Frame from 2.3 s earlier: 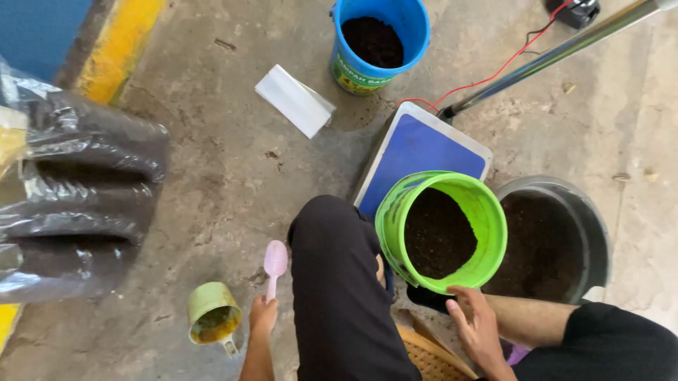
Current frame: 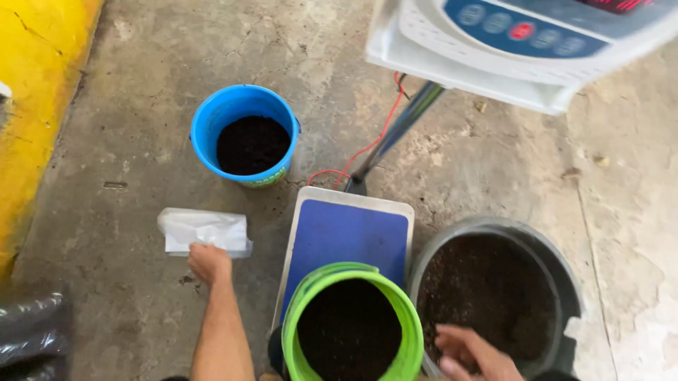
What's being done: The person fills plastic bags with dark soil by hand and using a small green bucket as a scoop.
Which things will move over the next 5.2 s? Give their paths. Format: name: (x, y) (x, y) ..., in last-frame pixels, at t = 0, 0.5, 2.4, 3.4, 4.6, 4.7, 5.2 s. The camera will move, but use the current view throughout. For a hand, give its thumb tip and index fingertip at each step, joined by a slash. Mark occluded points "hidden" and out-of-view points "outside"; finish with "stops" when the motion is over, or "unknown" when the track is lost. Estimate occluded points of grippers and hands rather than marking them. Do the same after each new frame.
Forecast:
clear plastic bag: (201, 229) (298, 286) (465, 364) outside outside outside outside
left hand: (211, 245)/(206, 249) (235, 342)/(239, 337) (284, 341)/(290, 331) outside (287, 359)/(304, 353) (277, 344)/(287, 342) (282, 340)/(290, 345)
right hand: (447, 362)/(442, 329) outside (638, 348)/(631, 340) outside outside outside outside

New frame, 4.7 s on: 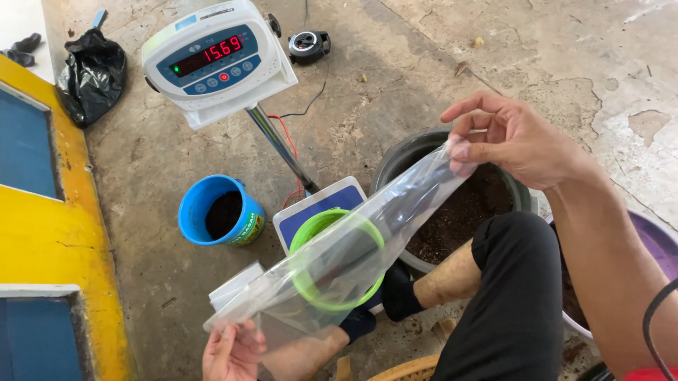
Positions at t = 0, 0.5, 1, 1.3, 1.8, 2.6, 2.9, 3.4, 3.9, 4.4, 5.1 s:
clear plastic bag: (344, 254) (333, 250) (346, 250) (377, 262) (357, 319) (292, 317) (303, 312) (299, 311) (304, 311) (332, 296) (342, 325)
left hand: (230, 332)/(236, 327) (214, 323)/(220, 322) (218, 327)/(210, 327) (349, 303)/(329, 277) (348, 304)/(339, 297) (262, 310)/(262, 316) (293, 324)/(290, 323) (247, 319)/(244, 324) (259, 317)/(253, 327) (301, 350)/(296, 345) (361, 350)/(352, 352)
right hand: (458, 151)/(446, 120) (443, 151)/(434, 134) (427, 152)/(421, 140) (385, 196)/(386, 186) (351, 295)/(345, 275) (305, 335)/(317, 307) (284, 327)/(297, 323) (337, 289)/(344, 284) (327, 299)/(332, 296) (362, 270)/(356, 265) (391, 293)/(388, 282)

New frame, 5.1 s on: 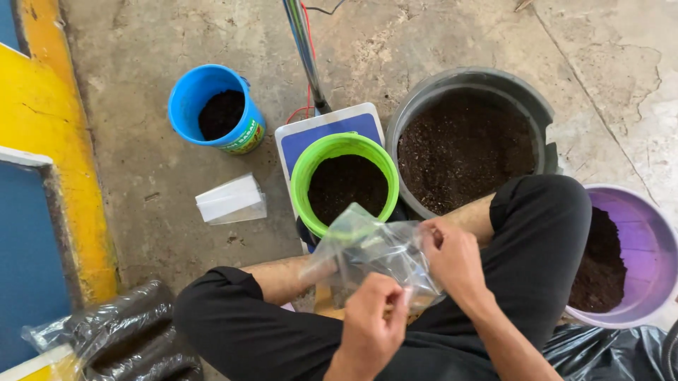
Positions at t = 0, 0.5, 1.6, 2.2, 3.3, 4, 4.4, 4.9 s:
clear plastic bag: (373, 259) (404, 260) (501, 228) (493, 227) (439, 256) (408, 249) (381, 275) (405, 246)
left hand: (401, 290)/(392, 291) (397, 266)/(385, 274) (476, 363)/(467, 353) (454, 340)/(454, 328) (386, 269)/(381, 267) (347, 288)/(354, 286) (307, 255)/(325, 250) (353, 297)/(332, 281)
right hand: (426, 238)/(423, 226) (415, 318)/(408, 292) (447, 182)/(480, 139) (422, 185)/(490, 123) (502, 247)/(507, 240) (487, 246)/(471, 243) (474, 274)/(457, 279) (445, 257)/(452, 284)

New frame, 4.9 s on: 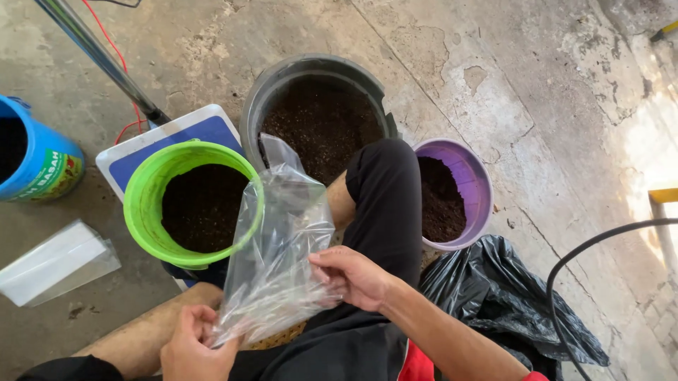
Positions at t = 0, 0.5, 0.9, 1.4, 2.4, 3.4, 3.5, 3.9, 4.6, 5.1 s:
clear plastic bag: (278, 254) (250, 271) (238, 271) (261, 277) (245, 283) (265, 349) (267, 351) (306, 315) (276, 318) (246, 252)
left hand: (241, 328)/(212, 322) (197, 316)/(175, 329) (184, 334)/(175, 345) (217, 307)/(206, 322) (221, 312)/(207, 323) outside outside outside outside outside
right hand: (314, 253)/(326, 277) (297, 280)/(307, 257) (308, 249)/(305, 239) (265, 332)/(250, 324) (293, 302)/(279, 279) outside/(234, 308) outside/(236, 311) (337, 356)/(287, 271) (307, 374)/(260, 276) (259, 310)/(212, 216)

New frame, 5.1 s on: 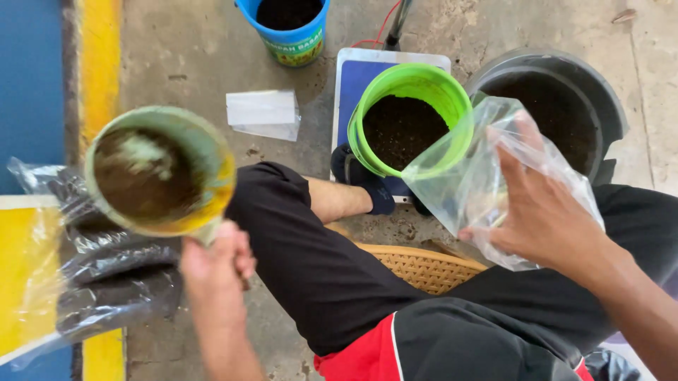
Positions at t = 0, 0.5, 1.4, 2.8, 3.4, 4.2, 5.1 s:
clear plastic bag: (498, 180) (574, 150) (601, 161) outside (620, 171) (656, 134) (454, 127)
stained pale green dipper with handle: (159, 171) (519, 55) (541, 34) (428, 114) (402, 125) (444, 124) (397, 117)
left hand: (237, 227)/(231, 223) (541, 163)/(501, 140) (540, 147)/(517, 136) (398, 161)/(395, 147) (394, 161)/(390, 158) (421, 147)/(415, 165) (398, 190)/(398, 190)
right hand: (463, 237)/(495, 129) (507, 177)/(546, 100) (666, 118)/(644, 122) outside (658, 184)/(671, 174) outside (468, 89)/(471, 87)

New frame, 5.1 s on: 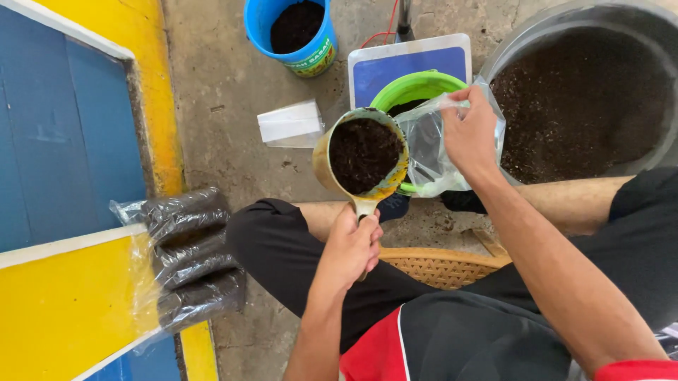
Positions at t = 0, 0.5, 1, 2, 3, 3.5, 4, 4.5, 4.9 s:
clear plastic bag: (440, 143) (462, 130) (384, 110) (453, 148) (459, 167) (463, 176) (493, 121) (492, 117) (485, 123)
stained pale green dipper with handle: (362, 155) (368, 134) (320, 129) (408, 136) (444, 125) (452, 133) (451, 139) (456, 145) (447, 148)
left hand: (375, 216)/(377, 215) (388, 202)/(387, 200) (342, 214)/(345, 205) (419, 204)/(407, 198) (439, 199)/(428, 182) (436, 200)/(426, 177) (434, 197)/(427, 175) (433, 199)/(430, 176) (429, 201)/(424, 180)
right hand: (445, 105)/(452, 101) (434, 88)/(429, 93) (424, 81)/(407, 85) (482, 117)/(477, 125) (494, 120)/(481, 132) (493, 124)/(484, 134) (503, 131)/(487, 138) (502, 131)/(490, 137) (501, 134)/(484, 138)

